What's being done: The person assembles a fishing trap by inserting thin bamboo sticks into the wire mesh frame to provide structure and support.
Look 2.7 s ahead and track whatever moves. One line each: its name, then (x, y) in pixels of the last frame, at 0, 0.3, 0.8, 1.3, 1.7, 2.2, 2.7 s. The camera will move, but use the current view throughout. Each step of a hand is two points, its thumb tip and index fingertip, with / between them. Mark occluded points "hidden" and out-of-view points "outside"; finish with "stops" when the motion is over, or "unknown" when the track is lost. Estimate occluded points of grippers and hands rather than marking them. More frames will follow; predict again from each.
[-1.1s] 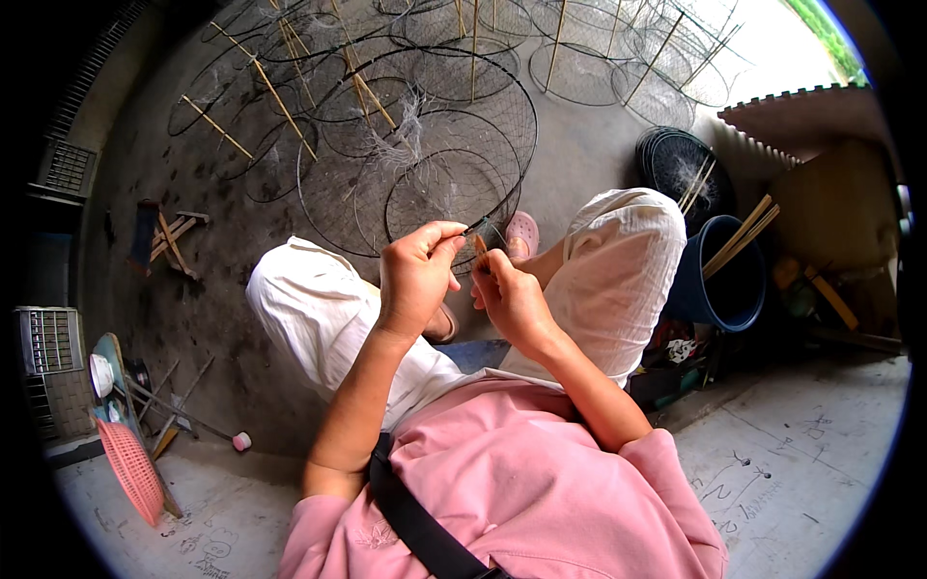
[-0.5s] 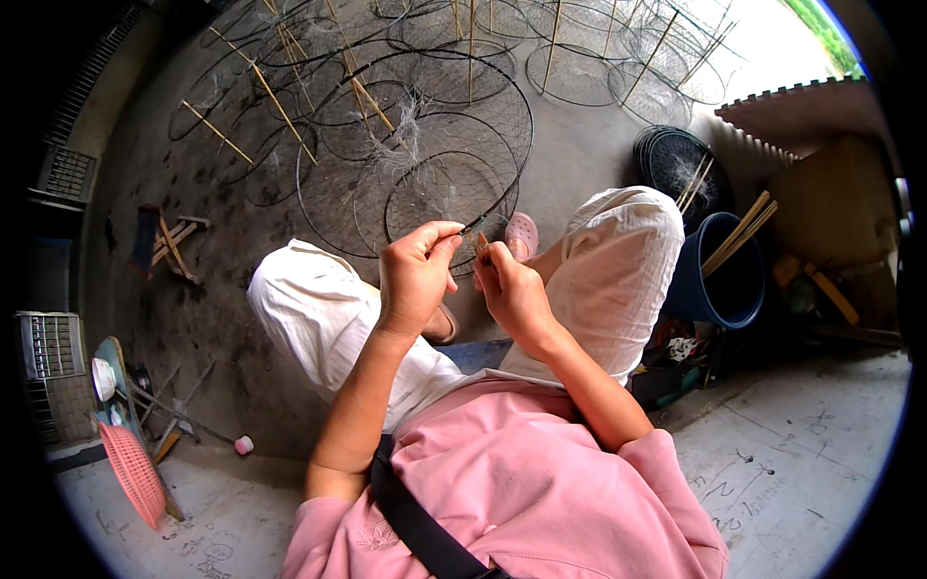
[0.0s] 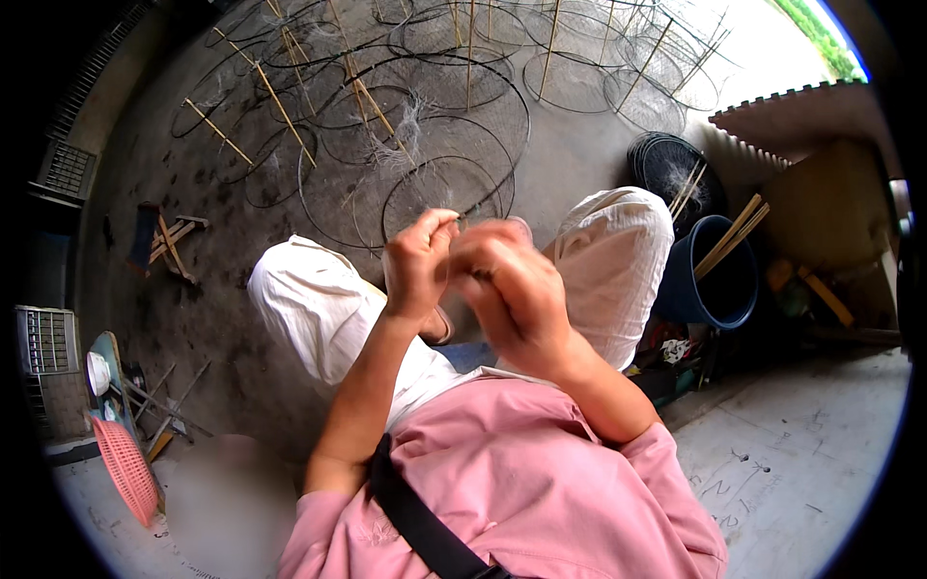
green and orange netting needle: (491, 292) (499, 338) (477, 287) (463, 255) (454, 218) (492, 229) (499, 297)
round wire mesh fishing trap: (413, 152) (408, 158) (390, 164) (399, 151) (404, 150) (407, 156) (410, 159)
left hand: (439, 227)/(442, 218) (435, 229)/(444, 221) (423, 244)/(430, 234) (427, 235)/(426, 217) (431, 236)/(435, 215) (437, 237)/(443, 225) (439, 237)/(441, 230)
right hand: (442, 291)/(446, 281) (490, 356)/(492, 351) (663, 281)/(648, 297) (454, 281)/(462, 279) (458, 211)/(453, 192) (534, 241)/(528, 236) (474, 308)/(468, 259)

